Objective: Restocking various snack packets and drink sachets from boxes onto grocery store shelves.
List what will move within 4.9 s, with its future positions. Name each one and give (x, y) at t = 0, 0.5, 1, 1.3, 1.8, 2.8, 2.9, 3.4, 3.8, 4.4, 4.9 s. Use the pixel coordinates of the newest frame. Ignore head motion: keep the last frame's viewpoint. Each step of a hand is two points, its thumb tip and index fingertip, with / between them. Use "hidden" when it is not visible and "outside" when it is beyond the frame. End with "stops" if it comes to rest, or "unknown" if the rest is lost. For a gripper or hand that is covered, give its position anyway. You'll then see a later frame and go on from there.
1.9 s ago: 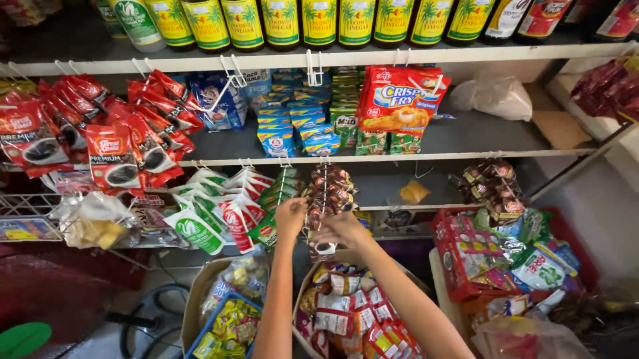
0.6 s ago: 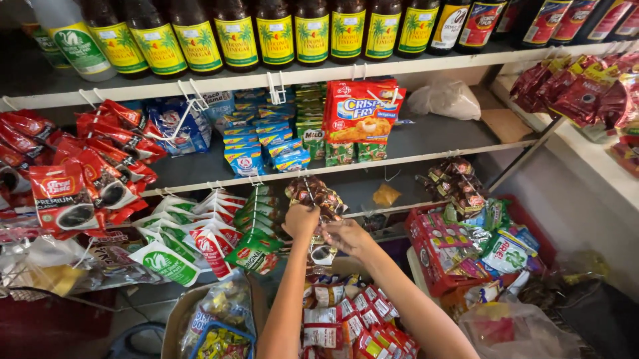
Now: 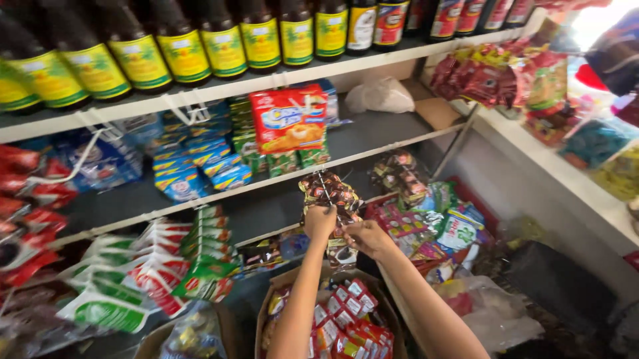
wire hook of brown coffee sachets: (332, 207) (374, 190) (377, 188) (377, 188) (369, 219) stops
red Crispy Fry packet: hidden hidden hidden hidden hidden hidden hidden hidden (331, 322) (336, 325) (344, 335)
stack of red-orange Crispy Fry packets: (359, 342) (359, 342) (359, 342) (359, 342) (359, 342) (357, 335) (355, 331) (346, 327) (317, 321) (310, 336) (310, 336)
left hand: (335, 206)/(332, 217) (375, 188)/(370, 197) (376, 186)/(370, 193) (377, 188)/(372, 194) (335, 239)/(335, 238) (355, 336)/(346, 330) (360, 330)/(347, 323) (344, 325)/(336, 322) (322, 334)/(311, 337) (328, 339)/(316, 326) (352, 347)/(345, 325)
right hand: (344, 230)/(339, 232) (386, 205)/(384, 209) (387, 202)/(384, 206) (388, 204)/(387, 207) (404, 239)/(398, 244) (359, 339)/(374, 311) (360, 339)/(373, 306) (346, 327)/(352, 320) (334, 348)/(326, 323) (344, 335)/(351, 334) (351, 341)/(346, 331)

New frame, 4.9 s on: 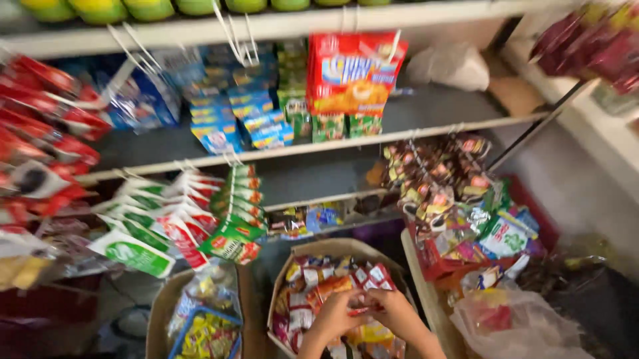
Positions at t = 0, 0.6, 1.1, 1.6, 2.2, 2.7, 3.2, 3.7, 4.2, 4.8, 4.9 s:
red Crispy Fry packet: (361, 304) (370, 266) (391, 127) (386, 87) (356, 85) (354, 82) (351, 84) (346, 94) stops
red Crispy Fry packet: (332, 289) (332, 289) (332, 289) (332, 289) (332, 289) (332, 289) (332, 289) (332, 289) (332, 289) (328, 306) (329, 306)
left hand: (371, 318)/(366, 294) (365, 241)/(365, 233) (390, 71)/(381, 89) (374, 19)/(362, 41) (332, 64)/(315, 62) (327, 70)/(309, 54) (323, 89)/(291, 71) (317, 246)/(307, 239) (315, 325)/(314, 329) (323, 326)/(319, 328) (322, 330)/(321, 327)
right hand: (371, 312)/(366, 301) (387, 244)/(384, 234) (412, 86)/(409, 78) (405, 29)/(404, 22) (382, 55)/(388, 37) (374, 66)/(386, 48) (385, 71)/(404, 48) (355, 261)/(350, 250) (345, 329)/(346, 327) (327, 323)/(327, 329) (328, 322)/(327, 322)

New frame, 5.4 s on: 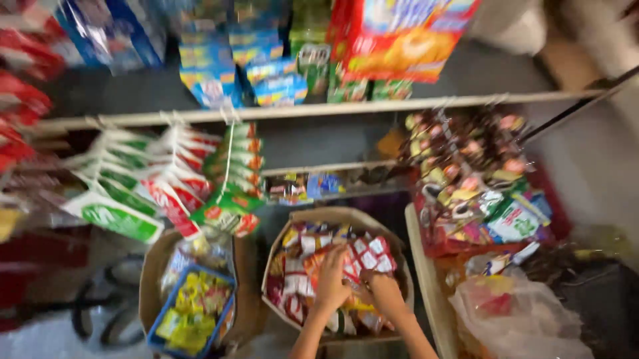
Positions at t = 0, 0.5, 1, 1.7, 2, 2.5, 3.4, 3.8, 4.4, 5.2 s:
red Crispy Fry packet: (347, 271) (396, 223) (486, 46) (442, 46) (418, 40) (416, 31) (394, 40) stops
red Crispy Fry packet: hidden (347, 298) (347, 298) (347, 298) (347, 298) (347, 298) (347, 298) (347, 298) (329, 263) (347, 272)
left hand: (346, 277)/(344, 246) (395, 205)/(391, 197) outside outside outside outside (328, 103)/(329, 100) (323, 217)/(332, 221) (324, 280)/(323, 280) (341, 286)/(338, 291)
right hand: (362, 284)/(366, 278) (439, 208)/(439, 201) outside outside outside outside (430, 123)/(449, 101) (371, 239)/(368, 233) (339, 286)/(339, 286) (356, 288)/(359, 287)

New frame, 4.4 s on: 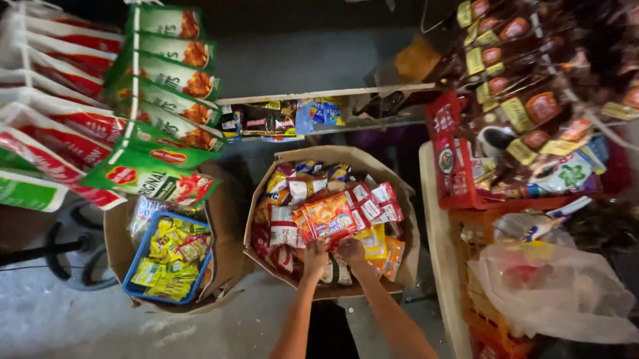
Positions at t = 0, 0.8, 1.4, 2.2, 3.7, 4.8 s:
red Crispy Fry packet: (330, 217) (351, 231) (371, 279) hidden outside outside
left hand: (323, 238)/(322, 237) (343, 247)/(339, 252) (371, 272)/(371, 240) unknown
right hand: (341, 243)/(341, 243) (360, 250)/(365, 249) (384, 285)/(383, 263) unknown

